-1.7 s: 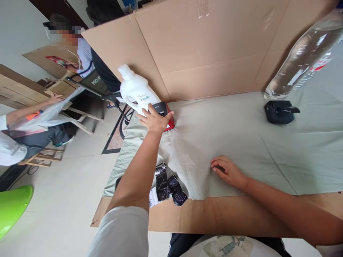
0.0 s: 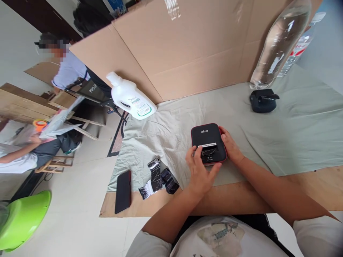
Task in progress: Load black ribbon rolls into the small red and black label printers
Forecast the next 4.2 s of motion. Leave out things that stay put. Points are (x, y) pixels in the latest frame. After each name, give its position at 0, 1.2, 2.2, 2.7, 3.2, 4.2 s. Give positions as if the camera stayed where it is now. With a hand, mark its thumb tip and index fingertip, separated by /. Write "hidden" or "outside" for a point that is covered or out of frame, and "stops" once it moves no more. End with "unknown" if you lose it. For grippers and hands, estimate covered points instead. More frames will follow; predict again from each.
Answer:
black ribbon roll with white core: (154, 166) (154, 166) (154, 166) (177, 178) (208, 141) (208, 142)
black ribbon roll with white core: hidden hidden (142, 181) (140, 167) stops
left hand: (215, 161)/(199, 146) (209, 142)/(212, 138) (151, 169)/(149, 160) (176, 183)/(185, 169) (208, 143)/(209, 139) (211, 139)/(212, 137)
right hand: (224, 137)/(217, 127) (217, 165)/(217, 145) (215, 162)/(215, 145) (214, 163)/(215, 145) (210, 164)/(214, 146) (211, 163)/(210, 156)

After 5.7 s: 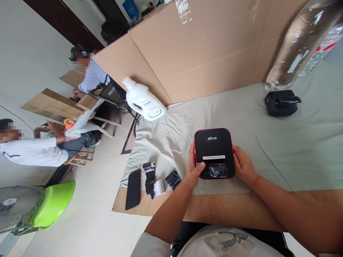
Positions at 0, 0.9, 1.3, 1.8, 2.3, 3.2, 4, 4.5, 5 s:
red and black label printer: (214, 153) (160, 119) stops
small black label printer: (282, 104) (282, 104) (282, 104) (275, 105) (212, 150) (217, 152) (222, 156) (220, 160) (220, 161)
left hand: (201, 159)/(196, 142) (150, 121)/(150, 119) (212, 151)/(213, 148) (217, 155)/(220, 155) (205, 145)/(201, 136) (207, 147)/(204, 137) (211, 152)/(212, 142) (218, 156)/(220, 154) (221, 159)/(219, 154)
right hand: (230, 154)/(224, 145) (218, 162)/(215, 158) (221, 154)/(219, 152) (261, 116)/(276, 99) (209, 162)/(211, 146) (222, 153)/(220, 134) (231, 137)/(225, 144) (223, 140)/(224, 147) (223, 141)/(223, 146)

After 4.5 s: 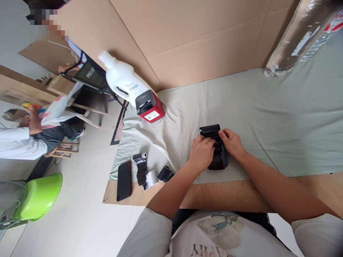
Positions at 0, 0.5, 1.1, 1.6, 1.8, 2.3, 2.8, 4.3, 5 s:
small black label printer: (215, 151) (215, 151) (214, 151) (214, 152) (214, 152) (216, 151) (216, 153) (270, 96) (287, 87)
black ribbon roll: (166, 174) (166, 174) (166, 174) (166, 174) (175, 180) (217, 154) (217, 158) hidden hidden
black ribbon roll with white core: (217, 148) (216, 147) (169, 153) (152, 166) (148, 162) stops
left hand: (212, 147)/(215, 144) (215, 149)/(213, 144) (172, 152)/(173, 144) (159, 165)/(159, 162) (174, 175)/(176, 170) (214, 149)/(215, 145) (208, 152)/(204, 152) (204, 146)/(207, 149) (199, 142)/(200, 145)
right hand: (218, 130)/(219, 137) (218, 131)/(218, 136) (218, 132)/(219, 136) (218, 131)/(219, 136) (218, 132)/(218, 136) (218, 132)/(217, 136) (221, 131)/(216, 136) (270, 87)/(273, 89) (245, 92)/(246, 92)

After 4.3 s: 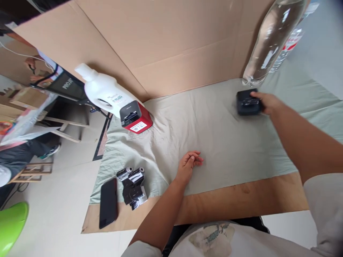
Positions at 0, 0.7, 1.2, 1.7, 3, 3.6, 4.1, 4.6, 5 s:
red and black label printer: (136, 117) (136, 117) (136, 117) (135, 116) (178, 131) (202, 142) (198, 145) (197, 145) (197, 141)
small black label printer: (249, 102) (262, 95) stops
left hand: (194, 155)/(197, 157) (189, 151)/(190, 154) (162, 132)/(159, 134) (147, 118)/(133, 114) (163, 137)/(163, 135) (181, 129)/(186, 129) (179, 140)/(179, 130) (188, 155)/(175, 134) (187, 148)/(183, 132)
right hand: (248, 94)/(251, 96) (227, 101)/(228, 100) (196, 144)/(196, 144) (195, 147)/(194, 148) (193, 114)/(185, 121) (214, 163)/(218, 144) (215, 153)/(208, 150) (206, 154)/(209, 137) (205, 153)/(209, 133)

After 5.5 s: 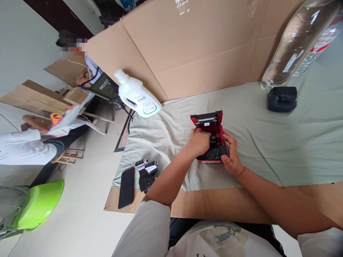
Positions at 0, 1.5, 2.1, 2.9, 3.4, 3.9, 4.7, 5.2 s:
red and black label printer: (211, 141) (210, 140) (210, 142) (209, 140) (209, 140) (210, 142) (211, 142) (168, 114)
black ribbon roll with white core: (211, 141) (157, 158) stops
black ribbon roll with white core: (141, 164) (136, 161) (213, 144) (209, 141) (209, 144) hidden hidden hidden
left hand: (213, 139)/(213, 138) (141, 159)/(141, 158) (221, 140)/(214, 143) (212, 134)/(216, 134) (198, 127)/(199, 118) (198, 157)/(200, 139) (200, 151)/(198, 137) (158, 115)/(159, 112)
right hand: (221, 156)/(223, 135) (219, 156)/(219, 138) (215, 160)/(221, 139) (215, 159)/(214, 153) (211, 162)/(214, 156) (209, 162)/(215, 145) (226, 141)/(220, 137) (210, 156)/(207, 145)

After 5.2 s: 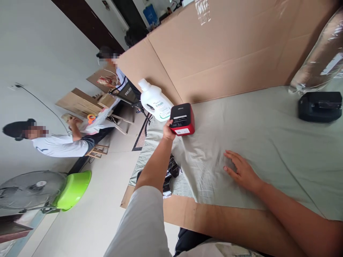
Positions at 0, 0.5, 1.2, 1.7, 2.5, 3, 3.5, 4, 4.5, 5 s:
red and black label printer: (183, 119) (174, 120) stops
small black label printer: (320, 107) (320, 107) (312, 105) (267, 122) (218, 168) (221, 168) (221, 168) (223, 168) (226, 171) (229, 171)
left hand: (173, 120)/(175, 118) (163, 121)/(163, 121) (209, 159)/(211, 164) (202, 155)/(205, 158) (213, 163)/(212, 148) (213, 166)/(213, 151) (214, 168)/(212, 153) (214, 168)/(214, 154) (213, 166)/(216, 160) (229, 168)/(231, 168)
right hand: (225, 166)/(222, 155) (224, 167)/(222, 158) (294, 101)/(324, 95) (262, 132)/(275, 112) (215, 174)/(223, 148) (219, 174)/(222, 147) (220, 176)/(222, 147) (231, 160)/(227, 149) (230, 150)/(233, 156) (233, 150)/(234, 154)

